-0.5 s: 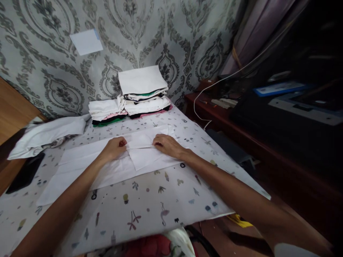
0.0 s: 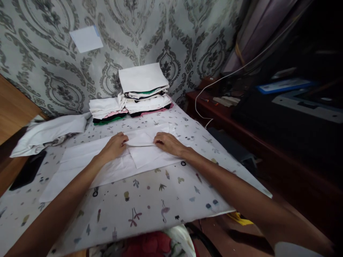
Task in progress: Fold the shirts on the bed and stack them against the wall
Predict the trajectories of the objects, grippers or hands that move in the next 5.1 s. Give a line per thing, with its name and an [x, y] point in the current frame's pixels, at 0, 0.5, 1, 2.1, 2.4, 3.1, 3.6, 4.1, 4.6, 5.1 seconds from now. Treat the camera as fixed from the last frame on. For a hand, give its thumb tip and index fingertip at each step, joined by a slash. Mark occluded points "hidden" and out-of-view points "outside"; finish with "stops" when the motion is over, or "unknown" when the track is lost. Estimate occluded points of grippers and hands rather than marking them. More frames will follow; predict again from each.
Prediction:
left hand: [124, 144]/[128, 145] [117, 143]/[122, 144] [126, 153]/[136, 150] [134, 140]/[140, 137] [132, 146]/[137, 148] [143, 157]/[142, 142] [122, 147]/[126, 142] [125, 152]/[133, 151] [139, 153]/[138, 141] [104, 153]/[101, 143]
right hand: [157, 143]/[154, 146] [158, 143]/[155, 147] [166, 134]/[160, 133] [172, 148]/[169, 149] [174, 147]/[170, 149] [160, 150]/[153, 140] [149, 164]/[144, 154] [143, 163]/[143, 166] [139, 153]/[138, 143] [139, 154]/[136, 144]

